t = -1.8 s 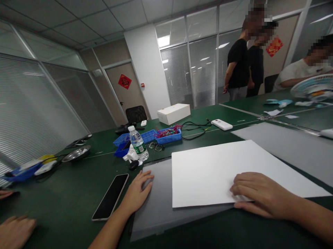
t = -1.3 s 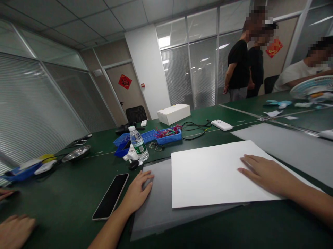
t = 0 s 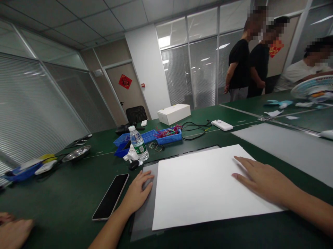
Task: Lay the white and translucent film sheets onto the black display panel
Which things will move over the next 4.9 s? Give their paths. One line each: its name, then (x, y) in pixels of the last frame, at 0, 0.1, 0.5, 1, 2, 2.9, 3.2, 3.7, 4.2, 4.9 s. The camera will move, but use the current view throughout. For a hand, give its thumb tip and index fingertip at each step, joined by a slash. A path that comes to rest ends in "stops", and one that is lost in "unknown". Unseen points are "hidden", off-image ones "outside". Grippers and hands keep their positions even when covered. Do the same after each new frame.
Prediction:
white film sheet: (207, 184) (204, 186) (201, 187) (199, 187) (189, 185) stops
translucent film sheet: (291, 147) (291, 147) (291, 147) (291, 147) (291, 147) (290, 143) (287, 144) (273, 152) (227, 175) (212, 181)
right hand: (236, 175)/(235, 158) (235, 175)/(233, 159) (238, 171)/(239, 156) (237, 172)/(233, 158) (236, 169)/(233, 157) (268, 152)/(276, 147) (270, 155)/(271, 156) (258, 167)/(255, 167) (235, 199)/(220, 192) (246, 164)/(253, 158)

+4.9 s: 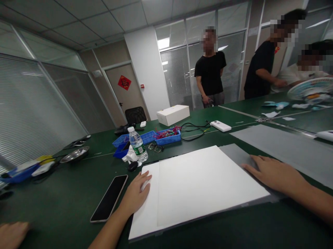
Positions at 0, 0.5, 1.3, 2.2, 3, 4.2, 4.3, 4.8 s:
translucent film sheet: (211, 182) (191, 186) (189, 187) (189, 187) hidden hidden hidden hidden
translucent film sheet: (291, 149) (291, 149) (287, 145) (224, 176) (208, 182) (191, 186) stops
right hand: (244, 165)/(250, 159) (234, 172)/(233, 162) (274, 154)/(284, 160) (237, 197)/(220, 191) (245, 162)/(252, 155) (237, 173)/(232, 161) (236, 174)/(231, 161) (236, 177)/(229, 163)

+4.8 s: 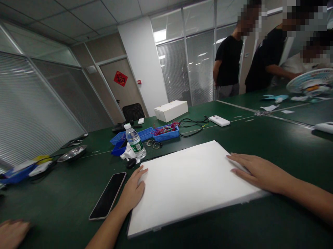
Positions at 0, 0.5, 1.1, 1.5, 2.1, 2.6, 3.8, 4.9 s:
white film sheet: (186, 182) (186, 182) (186, 182) (186, 182) (186, 182) (186, 182) (186, 180) (188, 170)
black display panel: hidden hidden hidden hidden hidden hidden (186, 185) (188, 174)
translucent film sheet: (187, 181) (187, 181) (186, 181) (187, 181) (187, 181) (187, 181) (186, 180) (188, 170)
right hand: (234, 172)/(227, 157) (237, 179)/(225, 161) (245, 204)/(222, 179) (243, 203)/(220, 175) (242, 204)/(218, 175) (239, 202)/(220, 182) (249, 207)/(234, 201) (257, 180)/(246, 182)

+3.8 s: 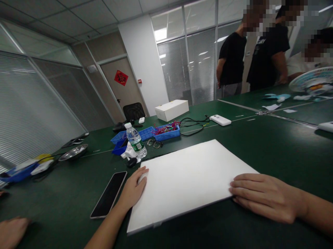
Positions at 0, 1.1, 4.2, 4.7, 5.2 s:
white film sheet: (187, 180) (189, 169) hidden hidden hidden
black display panel: (187, 184) (189, 173) hidden hidden hidden
translucent film sheet: (187, 180) (189, 169) hidden hidden hidden
right hand: (251, 206)/(236, 201) (260, 180)/(248, 182) unknown

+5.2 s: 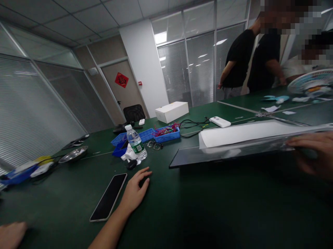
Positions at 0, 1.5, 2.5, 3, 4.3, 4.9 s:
white film sheet: hidden (260, 138) (280, 146) (283, 145) (283, 144) (281, 142)

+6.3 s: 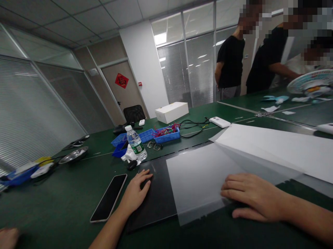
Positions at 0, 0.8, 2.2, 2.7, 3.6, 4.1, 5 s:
translucent film sheet: (226, 180) (206, 177) (182, 179) (183, 178) (180, 180) stops
translucent film sheet: hidden (289, 172) (289, 172) (289, 172) (257, 155) (255, 155) (227, 170)
left hand: (149, 181)/(153, 175) (150, 180)/(152, 173) (146, 180)/(148, 175) stops
right hand: (232, 212)/(222, 196) (231, 182)/(227, 176) (234, 174)/(228, 164) (234, 177)/(225, 164) (252, 156)/(255, 154) (245, 159)/(246, 159) (240, 165)/(240, 162)

